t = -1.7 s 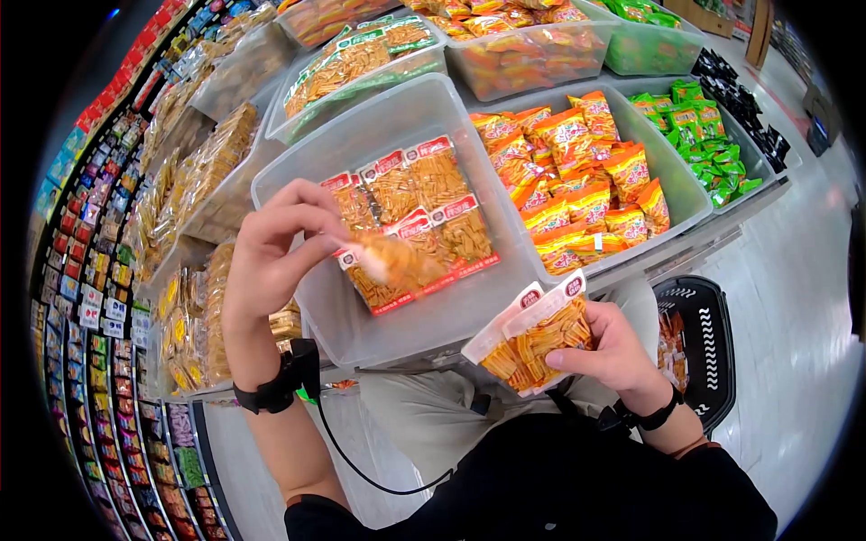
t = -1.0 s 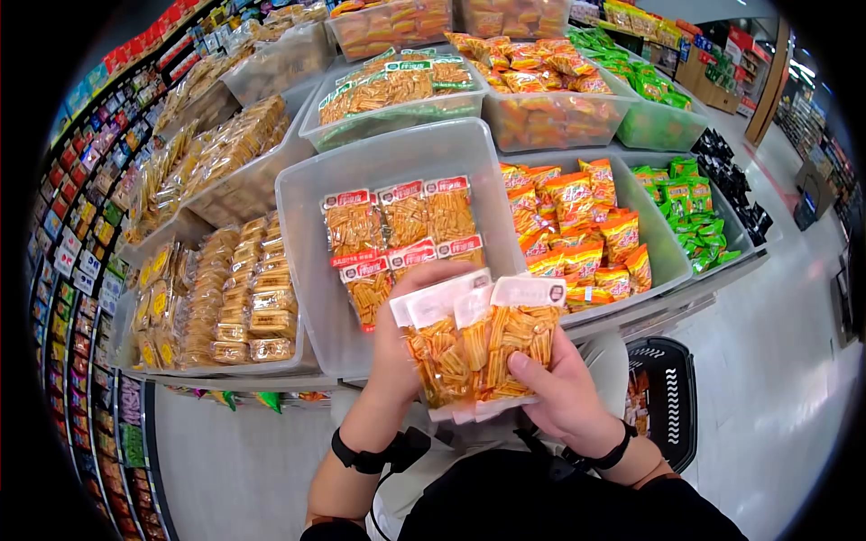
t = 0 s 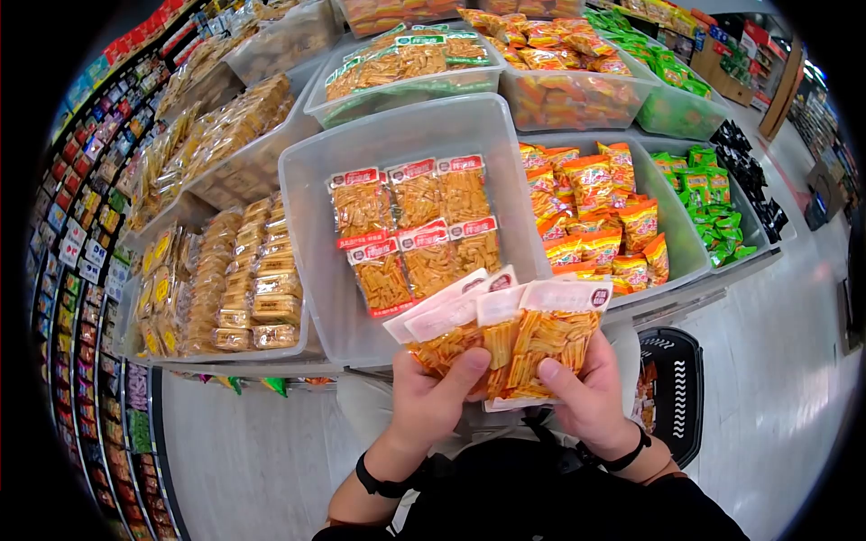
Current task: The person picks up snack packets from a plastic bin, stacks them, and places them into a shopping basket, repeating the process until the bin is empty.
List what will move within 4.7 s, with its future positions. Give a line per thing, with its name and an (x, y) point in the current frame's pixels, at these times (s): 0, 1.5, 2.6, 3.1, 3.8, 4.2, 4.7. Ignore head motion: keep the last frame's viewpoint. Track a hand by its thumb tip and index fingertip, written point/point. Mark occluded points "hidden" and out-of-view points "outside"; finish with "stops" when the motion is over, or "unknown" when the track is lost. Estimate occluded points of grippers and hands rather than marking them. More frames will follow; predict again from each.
stack of red-and-white snack packets: (503, 338) (712, 353) (692, 395) hidden hidden hidden hidden
left hand: (476, 346)/(483, 318) (704, 365)/(702, 324) (696, 336)/(694, 337) (630, 367)/(638, 356) (425, 241)/(426, 225) (431, 255)/(426, 235) (425, 251)/(422, 232)
right hand: (546, 362)/(548, 308) (712, 363)/(704, 344) (705, 394)/(699, 392) (669, 336)/(651, 333) (555, 350)/(539, 350) (549, 348)/(533, 348) (536, 349)/(521, 352)

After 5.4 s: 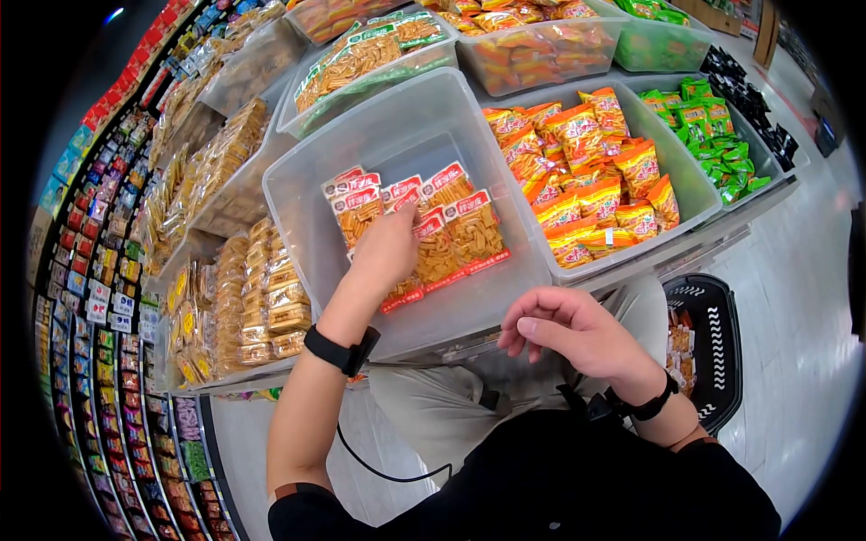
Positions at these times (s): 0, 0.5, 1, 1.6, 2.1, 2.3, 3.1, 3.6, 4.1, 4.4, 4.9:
stack of red-and-white snack packets: hidden (423, 241) (447, 280) (533, 333) (565, 320) (581, 298) (494, 304) (484, 311) (569, 295) (704, 295) (728, 360)
left hand: (415, 241)/(413, 230) (418, 230)/(410, 221) (407, 262)/(395, 258) (450, 219)/(452, 199) (453, 221)/(445, 215) (430, 231)/(432, 223) (355, 291)/(443, 242) (471, 336)/(439, 293) (554, 315)/(519, 267) (705, 307)/(688, 269) (730, 359)/(723, 346)
right hand: (522, 324)/(509, 329) (520, 329)/(507, 334) (552, 277)/(524, 260) (543, 331)/(513, 299) (578, 320)/(556, 281) (586, 302)/(570, 262) (550, 301)/(551, 241) (542, 312)/(558, 242) (619, 304)/(622, 246) (726, 305)/(723, 281) (734, 364)/(734, 358)

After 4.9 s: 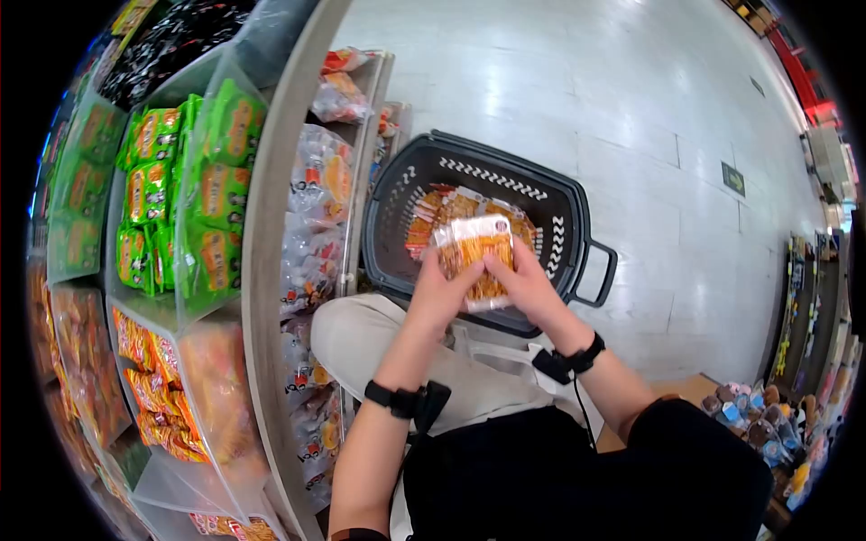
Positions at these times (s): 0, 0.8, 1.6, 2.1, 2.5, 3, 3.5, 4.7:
stack of red-and-white snack packets: (476, 260) (333, 428) hidden hidden hidden hidden hidden hidden
stack of red-and-white snack packets: hidden hidden outside (254, 539) outside outside outside outside
left hand: (475, 262)/(457, 245) (336, 511)/(328, 519) outside outside/(235, 538) outside outside (241, 535)/(197, 519) (247, 534)/(226, 527)
right hand: (486, 258)/(486, 237) (326, 396)/(310, 387) outside outside outside outside outside outside

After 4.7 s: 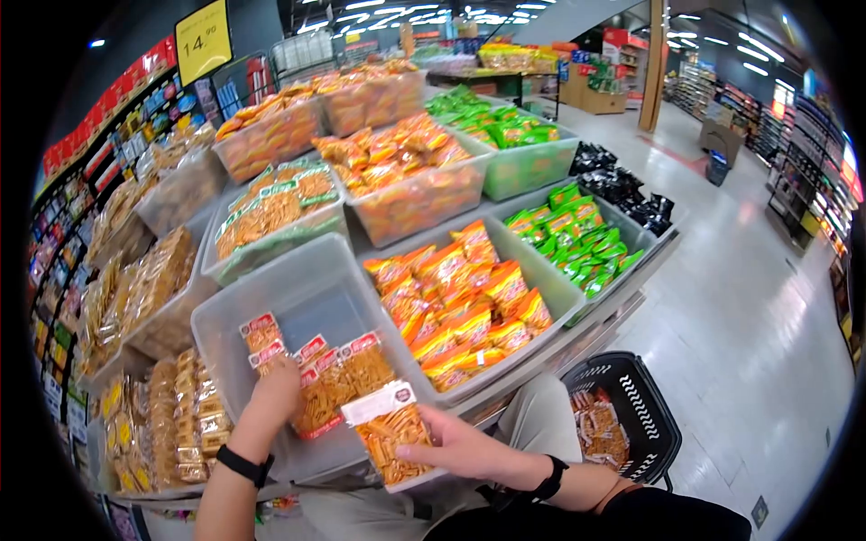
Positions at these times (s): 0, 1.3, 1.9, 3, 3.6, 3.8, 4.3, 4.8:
stack of red-and-white snack packets: (392, 436) (398, 422) (412, 424) (635, 402) (601, 411) (601, 411) hidden hidden
left hand: (299, 395)/(292, 368) (322, 423)/(350, 396) (351, 440)/(369, 422) (652, 388)/(645, 389) (632, 363)/(629, 367) (613, 374)/(616, 369) (382, 432)/(391, 419) (276, 372)/(265, 354)
right hand: (398, 451)/(382, 418) (404, 432)/(402, 384) (411, 434)/(411, 388) (661, 393)/(658, 386) (652, 388)/(644, 395) (663, 378)/(658, 393) (524, 375)/(519, 408) (394, 407)/(396, 436)

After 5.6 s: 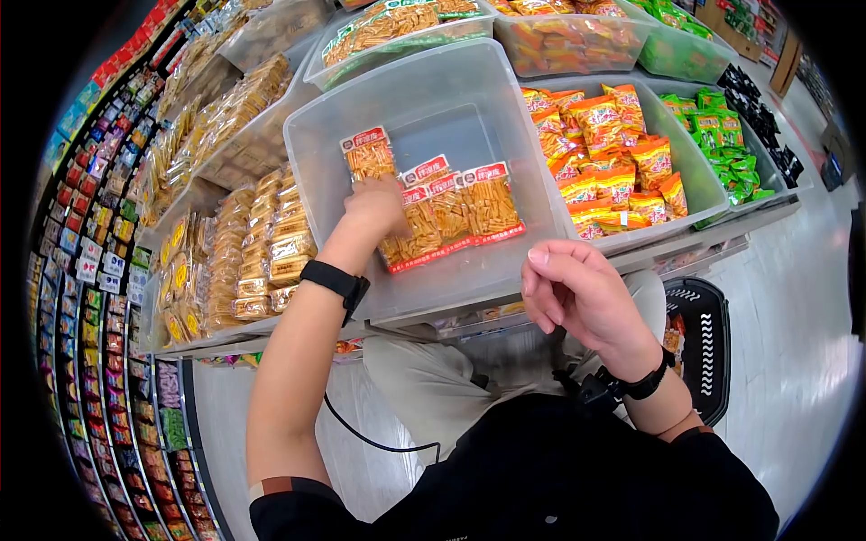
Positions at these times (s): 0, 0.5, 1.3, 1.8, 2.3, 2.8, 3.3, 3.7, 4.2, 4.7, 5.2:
stack of red-and-white snack packets: (417, 227) (417, 227) (431, 224) (531, 246) (590, 238) (552, 233) (546, 202) (466, 220) (503, 266) (516, 272) (541, 268)
left hand: (404, 233)/(382, 187) (394, 221)/(379, 202) (423, 213)/(406, 202) (507, 164)/(504, 188) (488, 182)/(475, 171) (504, 198)/(503, 193) (560, 251)/(467, 171) (488, 236)/(509, 209) (502, 292)/(505, 233) (481, 282)/(506, 240) (526, 287)/(528, 248)
right hand: (538, 250)/(534, 288) (526, 247)/(523, 283) (530, 255)/(527, 283) (538, 276)/(526, 245) (601, 253)/(588, 222) (573, 244)/(564, 194) (542, 239)/(554, 196) (523, 309)/(520, 250) (544, 295)/(545, 232) (566, 286)/(547, 257) (583, 281)/(565, 243)

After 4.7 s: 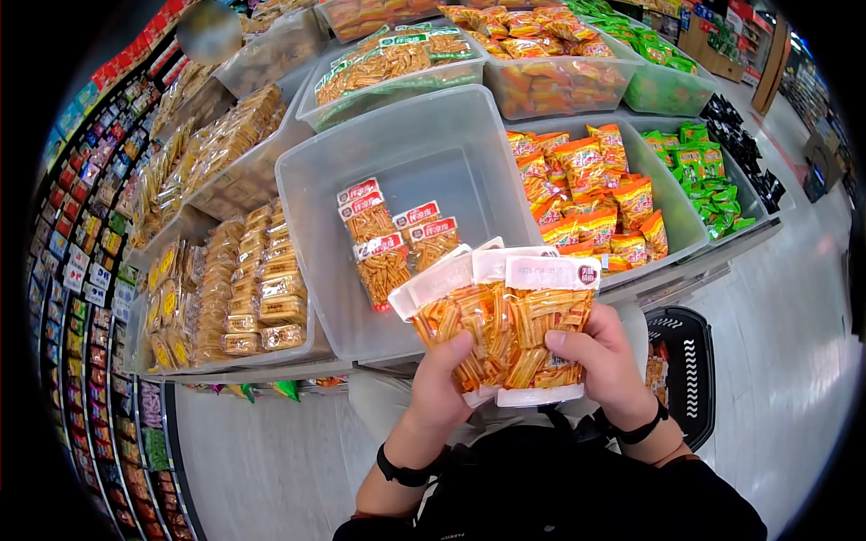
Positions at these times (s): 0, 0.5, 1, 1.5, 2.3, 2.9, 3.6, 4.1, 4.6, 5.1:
stack of red-and-white snack packets: (501, 325) (524, 321) (693, 321) (703, 381) (729, 348) hidden hidden hidden hidden hidden
stack of red-and-white snack packets: hidden hidden hidden hidden hidden (391, 277) (386, 271) (401, 262) (538, 261) (585, 258)
left hand: (468, 335)/(492, 293) (510, 341)/(512, 301) (689, 321)/(671, 292) (695, 379)/(693, 367) (662, 359)/(671, 330) (398, 255)/(372, 212) (388, 259)/(382, 216) (379, 269)/(381, 231) (493, 241)/(478, 231) (483, 336)/(486, 252)
right hand: (548, 338)/(530, 310) (564, 333)/(547, 296) (695, 334)/(691, 309) (703, 384)/(702, 379) (763, 349)/(760, 343) (622, 273)/(590, 299) (576, 269)/(549, 308) (541, 288)/(524, 298) (549, 292)/(541, 264) (596, 283)/(590, 255)

